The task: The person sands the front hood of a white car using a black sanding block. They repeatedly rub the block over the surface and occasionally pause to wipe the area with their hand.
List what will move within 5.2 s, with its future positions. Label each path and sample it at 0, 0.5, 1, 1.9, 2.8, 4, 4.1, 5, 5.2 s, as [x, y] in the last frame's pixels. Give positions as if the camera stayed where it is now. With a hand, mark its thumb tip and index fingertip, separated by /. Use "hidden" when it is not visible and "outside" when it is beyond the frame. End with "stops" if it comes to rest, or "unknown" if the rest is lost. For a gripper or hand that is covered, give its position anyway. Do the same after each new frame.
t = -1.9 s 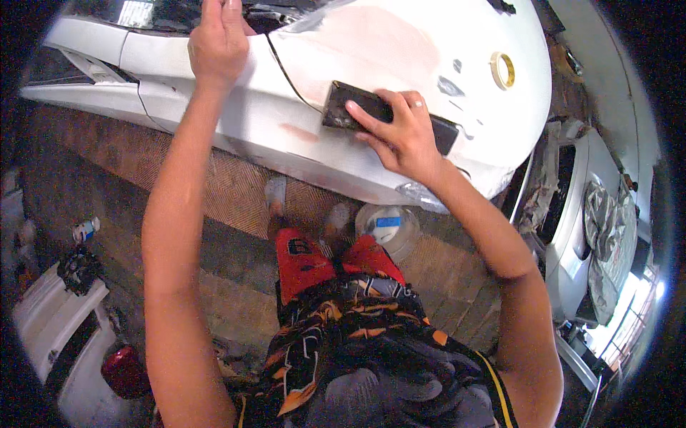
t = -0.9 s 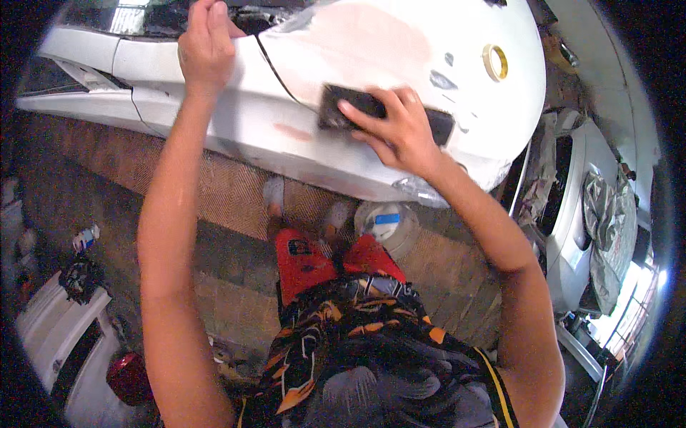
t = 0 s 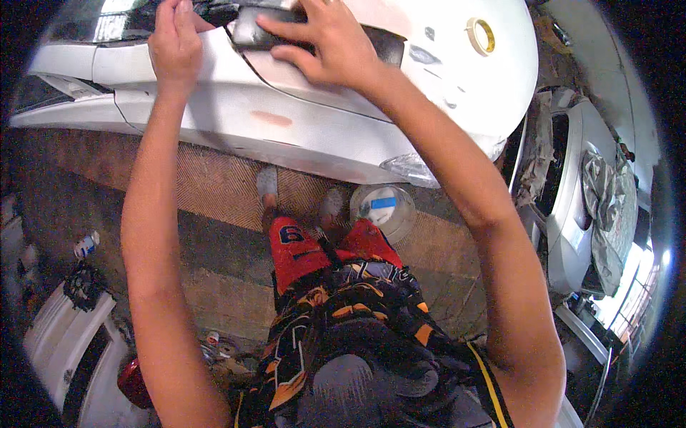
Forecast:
black sanding block: [318, 41] [370, 99] [315, 28] [390, 49] [351, 339] [414, 259] [418, 256] [419, 246] [375, 223]
left hand: [184, 5]/outside [183, 5]/outside outside outside [432, 165]/[443, 138] [165, 191]/[160, 185] [163, 195]/[156, 189] [203, 181]/[201, 170] [284, 212]/[289, 188]
right hand: [292, 69]/[272, 40] [339, 117]/[319, 89] [273, 44]/[253, 20] [358, 61]/[360, 23] [358, 333]/[368, 336] [417, 242]/[429, 235] [421, 239]/[431, 234] [440, 246]/[451, 254] [409, 228]/[422, 230]

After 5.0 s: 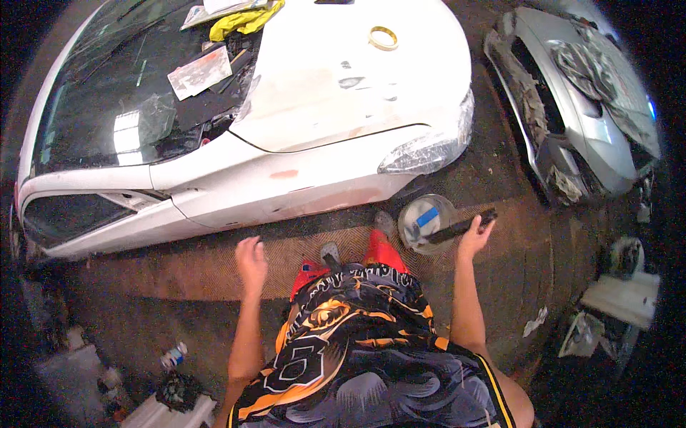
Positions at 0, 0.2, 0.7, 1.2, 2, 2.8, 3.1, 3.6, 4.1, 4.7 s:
black sanding block: [462, 227] [410, 224] [365, 237] [425, 246] [419, 231] [395, 141] [324, 129] [319, 127] [345, 103] [344, 108]
left hand: [261, 246]/[256, 239] [325, 238]/[320, 219] [346, 251]/[356, 231] [414, 259]/[421, 239] [423, 228]/[416, 223] [369, 171]/[387, 151] [307, 151]/[322, 133] [308, 151]/[319, 132] [338, 123]/[348, 107] [336, 122]/[346, 103]
right hand: [477, 216]/[493, 218] [435, 211]/[452, 209] [379, 220]/[373, 225] [436, 241]/[428, 244] [419, 238]/[425, 237] [429, 146]/[429, 129] [350, 110]/[350, 94] [341, 108]/[342, 113] [368, 79]/[369, 88] [371, 80]/[372, 85]

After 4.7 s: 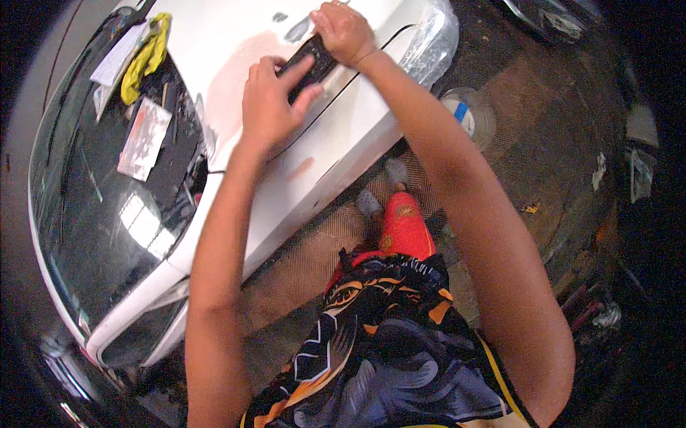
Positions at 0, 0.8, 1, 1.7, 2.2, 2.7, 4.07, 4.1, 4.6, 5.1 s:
black sanding block: [309, 64] [310, 65] [278, 122] [286, 115] [291, 86] [285, 119] [273, 123] [273, 136] [277, 89] [274, 85]
left hand: [311, 84]/[306, 58] [318, 94]/[304, 79] [284, 139]/[271, 123] [296, 135]/[284, 106] [301, 110]/[300, 82] [294, 139]/[292, 113] [284, 143]/[280, 117] [282, 161]/[279, 136] [290, 114]/[285, 85] [283, 111]/[275, 88]
right hand: [316, 16]/[320, 20] [320, 20]/[326, 28] [286, 66]/[299, 67] [295, 60]/[305, 67] [298, 48]/[307, 52] [295, 65]/[306, 72] [281, 69]/[290, 75] [280, 87]/[289, 90] [283, 40]/[292, 50] [281, 36]/[291, 45]

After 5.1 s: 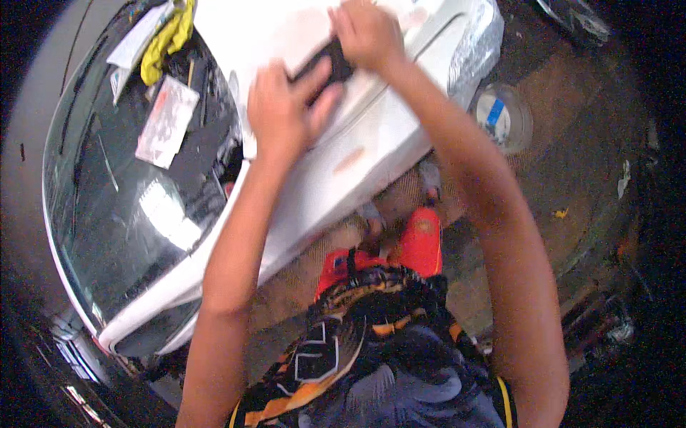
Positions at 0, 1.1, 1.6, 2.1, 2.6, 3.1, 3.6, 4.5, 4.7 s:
black sanding block: [323, 66] [317, 88] [312, 110] [312, 98] [311, 79] [324, 72] [320, 90] [307, 72] [302, 120]
left hand: [333, 96]/[325, 70] [329, 116]/[319, 88] [326, 136]/[319, 108] [324, 126]/[314, 99] [325, 103]/[313, 77] [340, 94]/[331, 68] [332, 115]/[327, 87] [321, 98]/[313, 73] [318, 129]/[311, 102]
right hand: [330, 14]/[340, 26] [324, 30]/[336, 40] [316, 43]/[329, 45] [320, 39]/[330, 47] [314, 17]/[325, 24] [327, 13]/[337, 20] [330, 46]/[338, 50] [315, 46]/[330, 54] [312, 66]/[327, 73]

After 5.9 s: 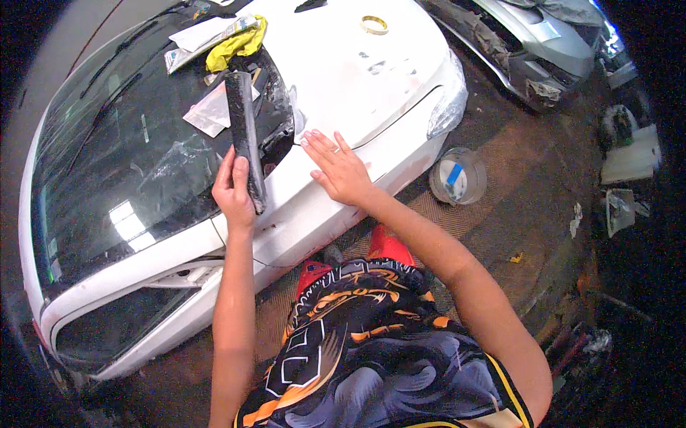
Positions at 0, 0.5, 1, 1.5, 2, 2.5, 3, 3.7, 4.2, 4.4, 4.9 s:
black sanding block: [245, 140] [239, 146] [200, 177] [188, 204] [188, 206] [187, 202] [187, 199] [190, 193] [192, 185] [196, 181] [212, 170]
left hand: [240, 160]/[231, 147] [238, 173]/[227, 158] [203, 201]/[200, 185] [194, 223]/[194, 206] [190, 224]/[193, 207] [190, 222]/[196, 203] [188, 217]/[196, 202] [193, 212]/[197, 197] [196, 206]/[201, 190] [202, 202]/[203, 187] [223, 195]/[224, 183]
right hand: [312, 174]/[305, 143] [379, 107]/[382, 85] [360, 131]/[356, 105] [327, 162]/[314, 135] [360, 127]/[345, 108] [376, 110]/[374, 84] [308, 169]/[292, 145] [382, 95]/[380, 73] [337, 198]/[325, 161] [325, 206]/[313, 171] [361, 116]/[361, 92]

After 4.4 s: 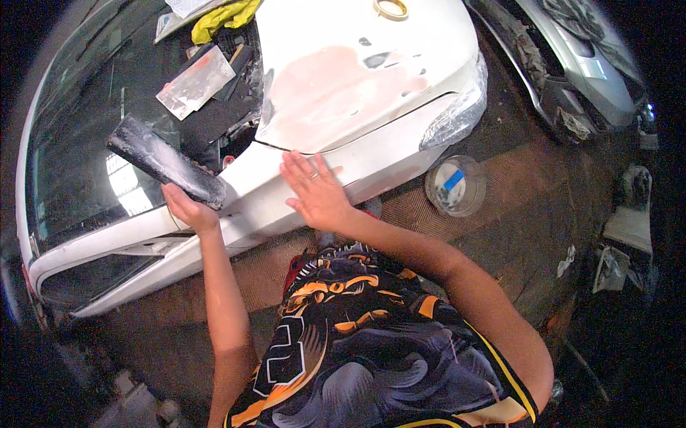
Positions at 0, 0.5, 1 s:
black sanding block: [165, 162] [180, 153] [181, 155]
left hand: [166, 186]/[173, 166] [186, 181]/[193, 165] [188, 186]/[188, 166]
right hand: [289, 203]/[282, 165] [350, 113]/[357, 85] [285, 151]/[285, 121]

